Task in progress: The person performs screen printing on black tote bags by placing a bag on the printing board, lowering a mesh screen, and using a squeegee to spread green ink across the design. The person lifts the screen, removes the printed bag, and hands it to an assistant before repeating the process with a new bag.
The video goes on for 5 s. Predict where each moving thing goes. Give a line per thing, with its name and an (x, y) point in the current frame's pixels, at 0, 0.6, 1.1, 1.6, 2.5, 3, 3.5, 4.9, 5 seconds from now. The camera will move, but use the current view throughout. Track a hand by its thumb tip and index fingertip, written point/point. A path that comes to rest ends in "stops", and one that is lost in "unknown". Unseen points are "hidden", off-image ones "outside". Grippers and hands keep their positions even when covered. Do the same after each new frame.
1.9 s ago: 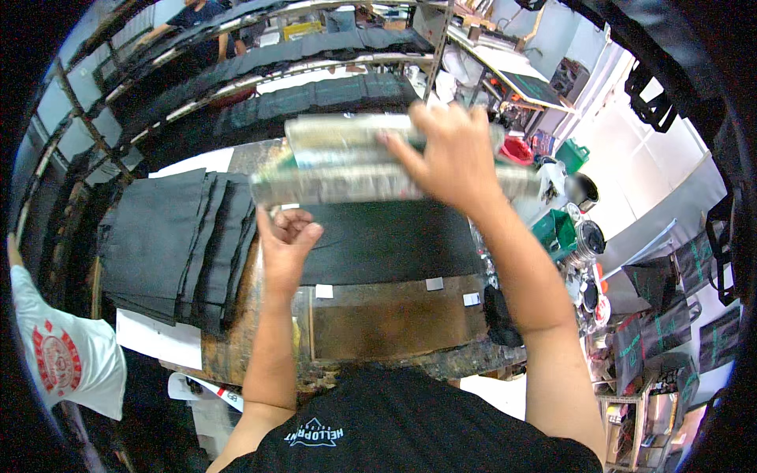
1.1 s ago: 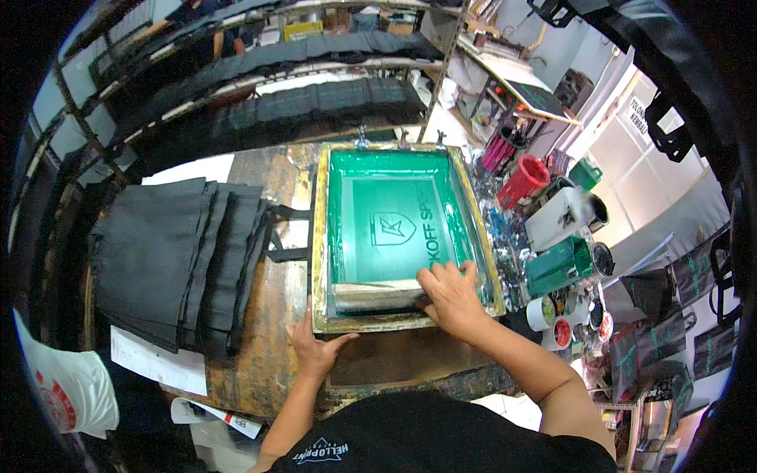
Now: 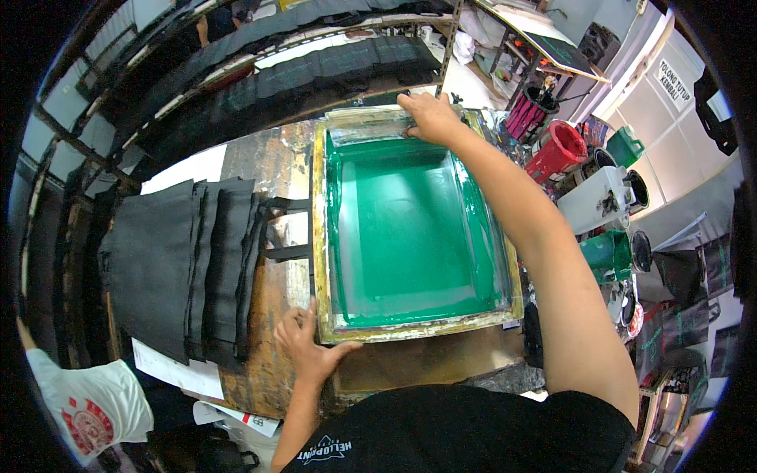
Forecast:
wooden screen printing frame with green mesh: (408, 225) (415, 230) (415, 230) (415, 230) (423, 226) (421, 138) (422, 118) (412, 112) (409, 114)
wooden squeegee: (388, 122) (394, 146) (409, 249) (413, 303) (428, 209) (393, 93) (412, 84) (428, 58) (413, 56)
black tote bag: (428, 313) (428, 313) (428, 313) (428, 313) (428, 313) (427, 239) (314, 256) hidden hidden
left hand: (360, 343)/(315, 298) (387, 148)/(360, 142) (400, 259)/(368, 255) (403, 328)/(374, 298) (302, 274)/(239, 242) (332, 293)/(308, 261) (164, 254)/(165, 229) (214, 284)/(202, 278) (207, 284)/(205, 281)
right hand: (411, 134)/(401, 104) (418, 147)/(405, 129) (432, 247)/(423, 236) (441, 304)/(435, 293) (414, 226)/(463, 173) (405, 63)/(469, 75) (399, 41)/(472, 78) (470, 39)/(492, 10) (469, 38)/(488, 11)

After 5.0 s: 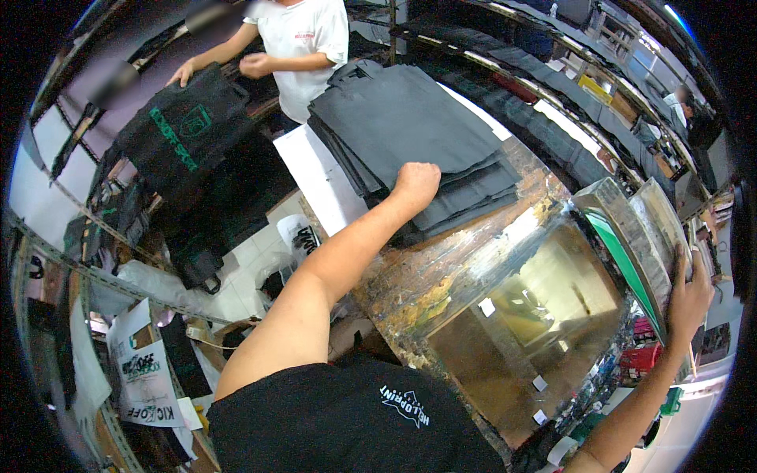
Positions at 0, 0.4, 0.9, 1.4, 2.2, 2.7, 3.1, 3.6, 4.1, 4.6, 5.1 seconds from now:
wooden screen printing frame with green mesh: (627, 254) (637, 248) (639, 262) (642, 274) (637, 268) (572, 300) (566, 302) (558, 305) (557, 305) (564, 303) (568, 309)
wooden squeegee: (665, 236) (673, 234) (663, 234) (657, 238) (664, 246) (552, 326) (535, 336) (576, 277) (605, 254) (599, 245) (596, 255)
black tote bag: (402, 128) (467, 179) (529, 251) (562, 305) (566, 314) stops
left hand: (433, 180)/(430, 176) (521, 249)/(512, 246) (522, 307)/(534, 287) (546, 362)/(565, 341) (565, 340)/(574, 308) (483, 320)/(487, 276) (474, 327)/(480, 274) (468, 335)/(480, 275) (468, 332)/(480, 276) (488, 315)/(498, 263) (590, 250)/(582, 229)
right hand: (687, 255)/(699, 252) (683, 247)/(697, 250) (682, 232)/(683, 259) (687, 227)/(687, 250) (671, 252)/(681, 264) (553, 348)/(574, 332) (536, 362)/(558, 347) (578, 300)/(593, 283) (602, 272)/(616, 256) (603, 259)/(612, 242) (595, 272)/(605, 257)

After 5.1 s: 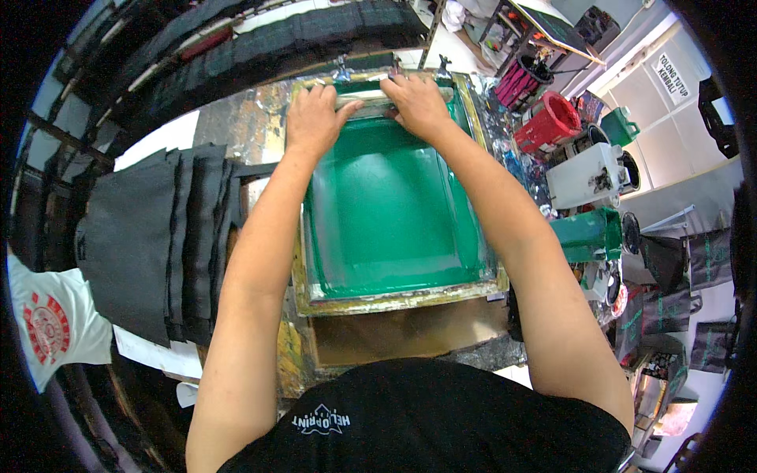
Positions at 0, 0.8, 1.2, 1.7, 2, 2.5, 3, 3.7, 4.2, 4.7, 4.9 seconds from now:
wooden screen printing frame with green mesh: (393, 195) (393, 195) (393, 195) (393, 198) (402, 195) (401, 91) (411, 79) (360, 68) (382, 57) (392, 45) (391, 42)
wooden squeegee: (373, 101) (398, 269) (401, 276) (401, 285) (399, 209) (360, 69) (413, 34) (364, 6) (376, 0) outside outside
black tote bag: (399, 200) (399, 200) (399, 200) (399, 200) (399, 200) (404, 196) (420, 191) (187, 268) (81, 378) stops
left hand: (357, 107)/(328, 101) (382, 280)/(347, 277) (359, 310)/(324, 274) (319, 314)/(283, 285) (279, 265)/(225, 227) (326, 274)/(291, 242) (291, 226)/(286, 208) (88, 297)/(85, 283) (267, 285)/(263, 278) (379, 169)/(393, 169) (382, 122)/(408, 123)
right hand: (393, 111)/(386, 88) (428, 265)/(420, 254) (425, 289)/(418, 267) (410, 308)/(426, 275) (400, 230)/(464, 191) (396, 7)/(476, 39) outside/(483, 22) outside (445, 0)/outside outside outside

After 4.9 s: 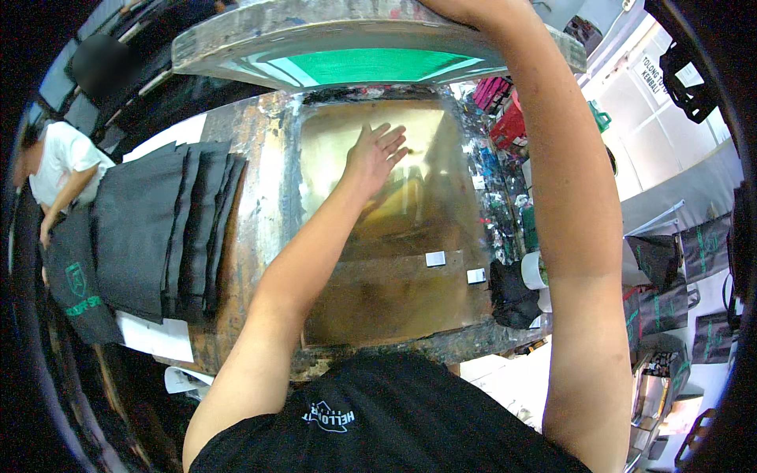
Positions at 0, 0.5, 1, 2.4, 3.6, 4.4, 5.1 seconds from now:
left hand: (368, 123)/(392, 125) (356, 93)/(380, 92) unknown

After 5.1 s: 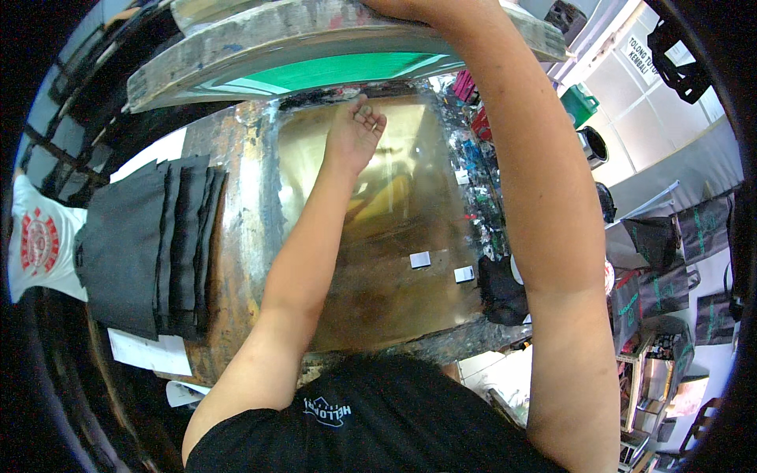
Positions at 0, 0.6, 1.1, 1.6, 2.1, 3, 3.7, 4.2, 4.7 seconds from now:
wooden screen printing frame with green mesh: (341, 57) (339, 61) (342, 62) (326, 59) (340, 72) (338, 80) (348, 175) (356, 184) (360, 189)
wooden squeegee: (225, 12) (276, 1) outside outside (240, 41) hidden (340, 210) (355, 245) (339, 139)
black tote bag: hidden (125, 257) (125, 257) (127, 250) (293, 215) (360, 193) hidden hidden hidden
left hand: (353, 102)/(364, 100) (229, 311)/(232, 300) (147, 261)/(140, 272) (159, 248)/(159, 259) (362, 228)/(346, 198) (429, 238)/(406, 188) (295, 276)/(259, 243) (318, 300)/(262, 260) (318, 309)/(264, 268)
right hand: outside outside outside outside outside/(370, 15) outside/(371, 5) (377, 211)/(380, 176) (394, 254)/(386, 221) (368, 147)/(359, 120)

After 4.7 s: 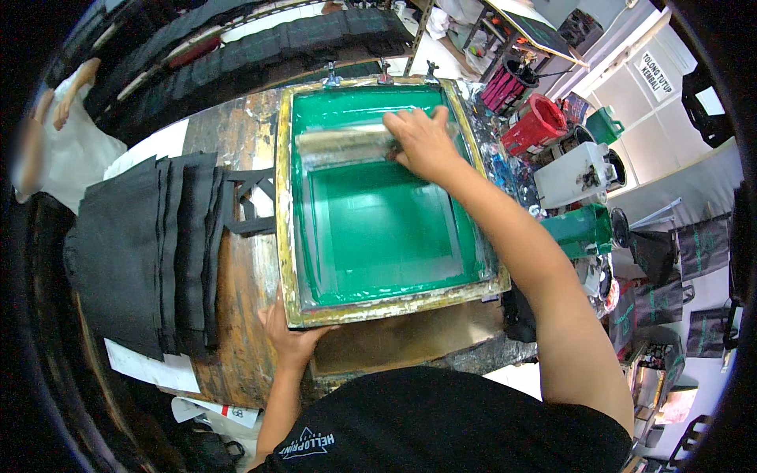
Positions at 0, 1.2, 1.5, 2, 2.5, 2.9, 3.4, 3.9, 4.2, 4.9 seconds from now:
wooden screen printing frame with green mesh: (384, 199) (388, 200) (388, 200) (388, 200) (388, 200) (389, 198) (399, 176) (397, 91) (374, 78) (398, 88)
wooden squeegee: (367, 144) (368, 107) (373, 144) (391, 268) (393, 290) (392, 294) (405, 232) (409, 25) outside (395, 27)
black tote bag: hidden hidden hidden hidden hidden hidden (393, 315) (393, 315) (398, 204) (237, 222)
left hand: (340, 327)/(282, 283) (363, 111)/(331, 102) (369, 154)/(334, 147) (391, 278)/(353, 276) (348, 321)/(302, 287) (316, 321)/(284, 298) (275, 279)/(223, 242) (295, 267)/(254, 241) (299, 281)/(275, 255) (115, 240)/(113, 221)
right hand: (397, 155)/(390, 125) (386, 108)/(377, 92) (393, 152)/(385, 129) (417, 264)/(410, 252) (408, 303)/(409, 278) (397, 314)/(414, 282) (397, 245)/(454, 199) outside/(473, 24) outside (401, 7)/(472, 20)

